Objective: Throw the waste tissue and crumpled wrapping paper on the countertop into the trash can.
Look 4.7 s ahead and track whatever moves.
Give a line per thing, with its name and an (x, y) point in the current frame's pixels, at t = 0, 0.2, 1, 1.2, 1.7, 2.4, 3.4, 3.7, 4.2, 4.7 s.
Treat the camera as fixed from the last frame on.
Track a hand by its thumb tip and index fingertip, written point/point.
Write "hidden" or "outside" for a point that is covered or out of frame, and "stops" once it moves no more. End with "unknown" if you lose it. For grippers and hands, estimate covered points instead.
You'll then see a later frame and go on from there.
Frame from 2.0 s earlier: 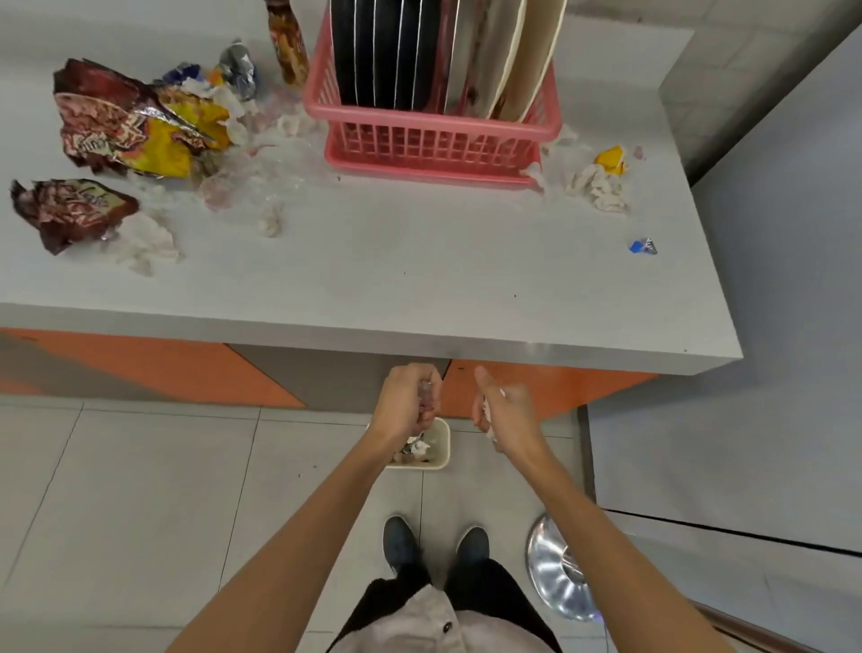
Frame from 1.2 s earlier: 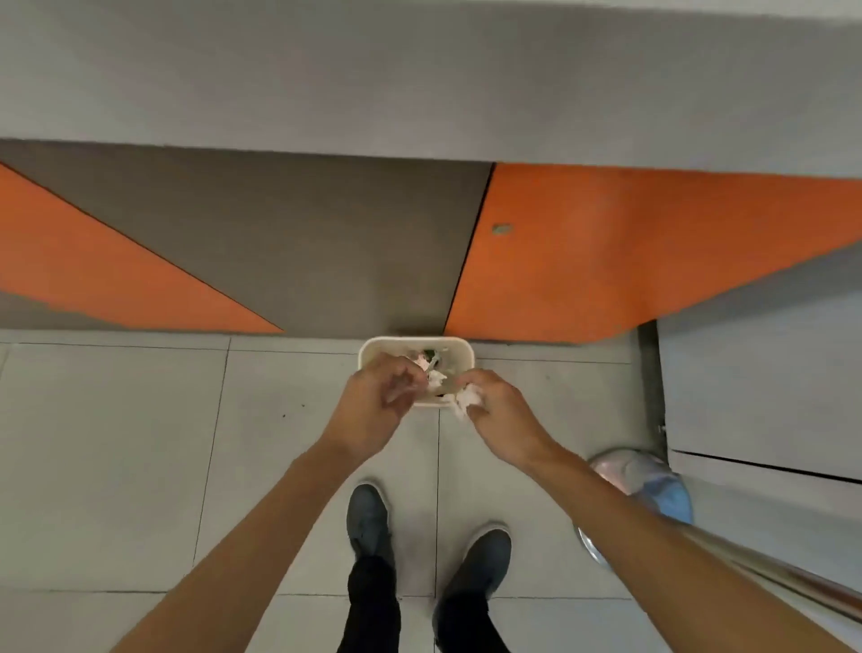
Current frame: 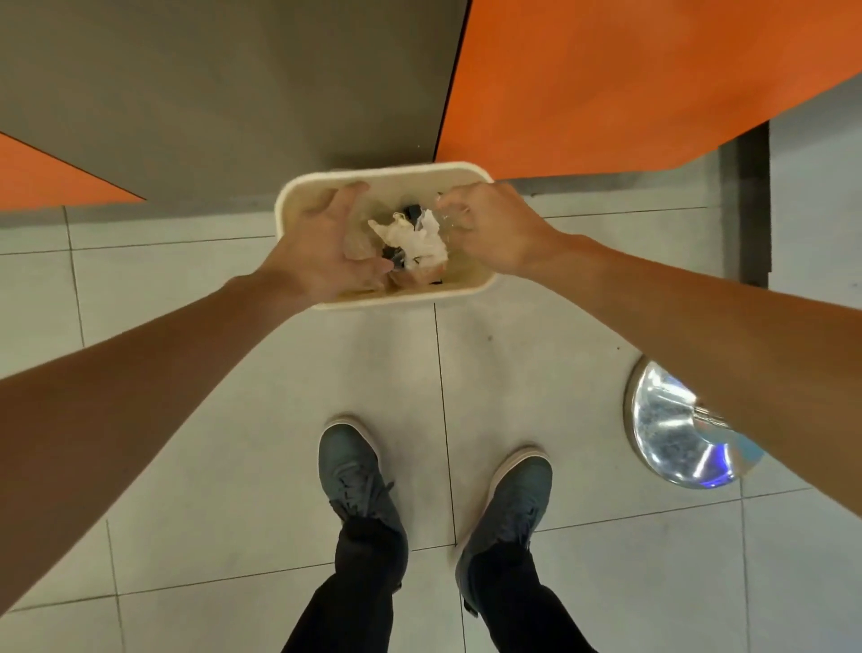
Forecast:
crumpled clear plastic wad: (364, 263) (377, 256) (436, 242) (475, 232) hidden hidden hidden hidden hidden hidden

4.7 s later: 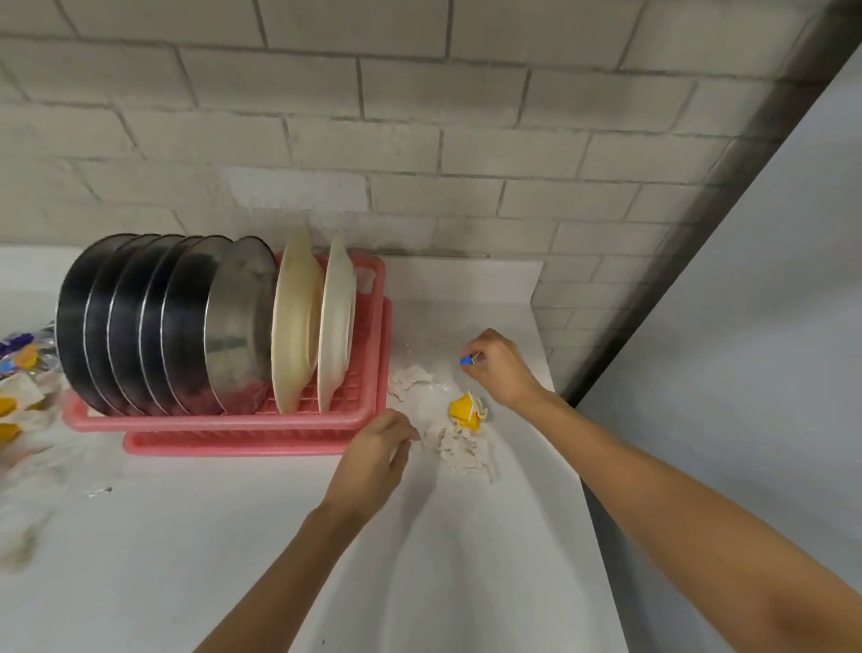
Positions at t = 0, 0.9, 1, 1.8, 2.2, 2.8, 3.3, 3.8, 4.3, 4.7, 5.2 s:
small blue foil wrapper: (469, 359) hidden hidden hidden hidden hidden (417, 621) hidden hidden hidden outside
small white tissue scrap: hidden hidden hidden hidden hidden (349, 506) (318, 602) outside outside outside hidden
twisted white tissue piece: (408, 381) hidden hidden (460, 335) (448, 373) (342, 531) outside outside outside outside outside
clear plastic film with red print: (454, 381) (453, 387) (454, 386) (484, 354) (476, 390) (427, 514) (405, 598) outside outside outside outside
left hand: (400, 444)/(417, 440) (406, 381)/(417, 377) (408, 380)/(419, 376) (461, 345)/(464, 337) (447, 383)/(461, 389) (356, 495)/(349, 514) (352, 625)/(344, 618) outside outside outside outside
right hand: (469, 369)/(464, 365) (464, 370)/(449, 356) (467, 370)/(454, 365) (512, 340)/(493, 335) (474, 376)/(483, 377) (410, 486)/(408, 489) (400, 571)/(405, 594) outside outside outside outside

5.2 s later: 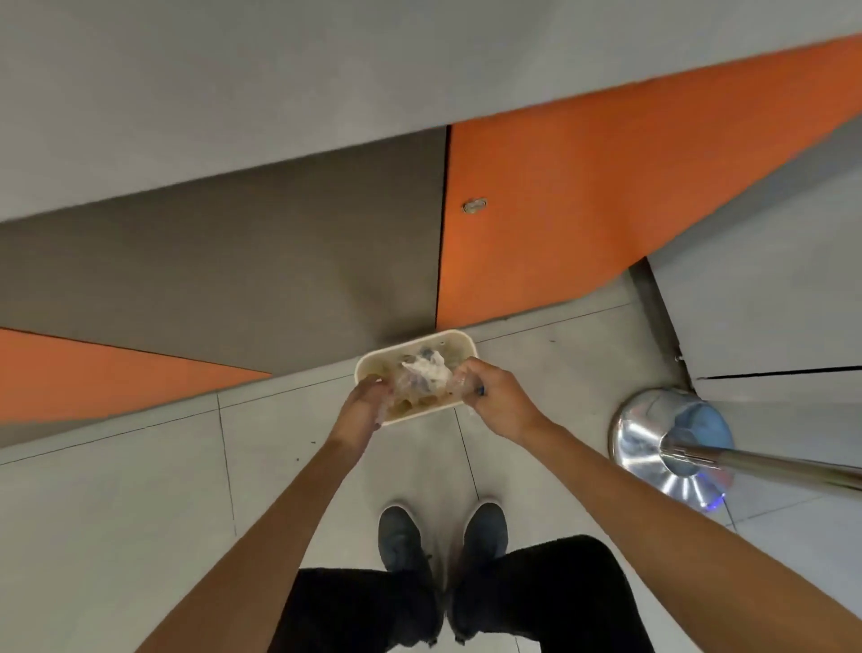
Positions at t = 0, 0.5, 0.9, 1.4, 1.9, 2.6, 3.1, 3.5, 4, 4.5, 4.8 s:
small blue foil wrapper: (480, 390) (465, 389) (456, 388) (448, 387) stops
twisted white tissue piece: (379, 400) (418, 373) (426, 371) (422, 383) stops
clear plastic film with red print: (466, 384) (438, 372) (443, 383) (433, 385) (425, 387) (440, 380) (445, 381) (452, 380) (453, 381) (456, 382) (450, 388)
left hand: (383, 386)/(390, 392) (420, 391)/(428, 376) (423, 393)/(429, 379) (422, 375)/(425, 380) (403, 371)/(411, 363) (446, 382)/(440, 368) (426, 373)/(437, 369) (460, 372)/(449, 390) (439, 388)/(441, 388) (444, 385)/(436, 385) (443, 375)/(444, 370)
right hand: (468, 396)/(465, 394) (437, 361)/(435, 362) (440, 371)/(442, 365) (426, 371)/(437, 366) (430, 388)/(427, 345) (452, 373)/(438, 344) (466, 357)/(445, 351) (474, 361)/(468, 362) (477, 362)/(482, 361) (485, 359)/(481, 362) (484, 356)/(481, 358)

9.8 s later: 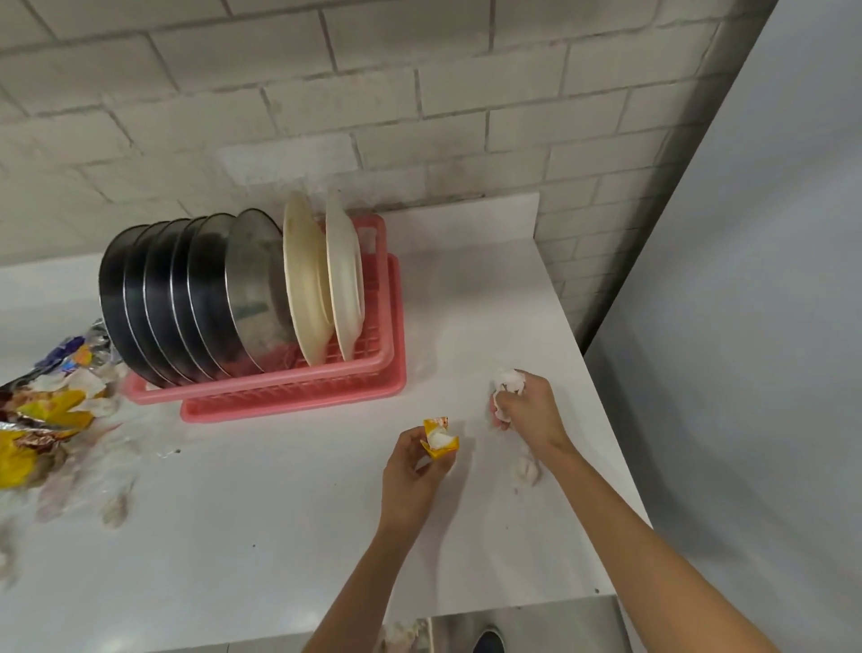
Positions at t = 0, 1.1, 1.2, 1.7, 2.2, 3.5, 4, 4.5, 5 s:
large stained white tissue: (509, 390) (435, 490) (421, 514) (325, 652) outside outside (410, 629) (390, 641) (390, 641)
small yellow wrapper: (439, 438) (377, 501) (361, 523) outside outside (360, 649) outside stops
left hand: (453, 457)/(438, 435) (389, 522)/(380, 498) (370, 549)/(359, 525) outside outside outside outside outside outside
right hand: (503, 408)/(497, 405) (405, 492)/(431, 514) (386, 514)/(412, 553) (262, 644)/outside outside outside (391, 643)/(401, 636) outside outside

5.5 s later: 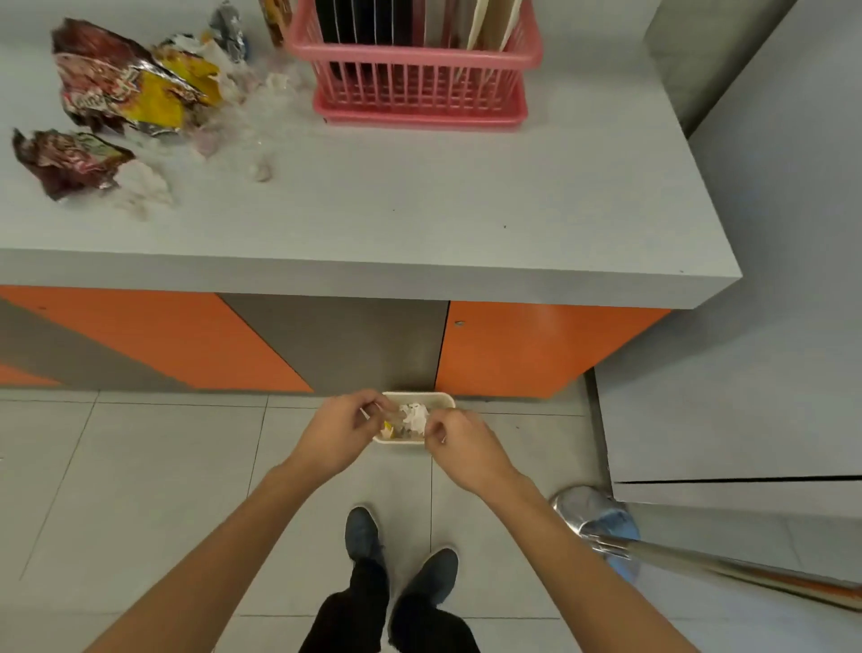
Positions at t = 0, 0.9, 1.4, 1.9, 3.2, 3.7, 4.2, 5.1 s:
crumpled dark red snack wrapper: (70, 160) (70, 160) (78, 151) (26, 111) (69, 60) (106, 100) (126, 115) (138, 125)
left hand: (377, 414)/(396, 414) (80, 240)/(93, 224) (82, 167)/(60, 133) (38, 116)/(8, 98) outside (22, 27)/(55, 25) (42, 62)/(64, 59) (48, 52)/(80, 51)
right hand: (434, 431)/(427, 437) (210, 223)/(220, 222) (198, 205)/(204, 207) (176, 193)/(194, 188) unknown

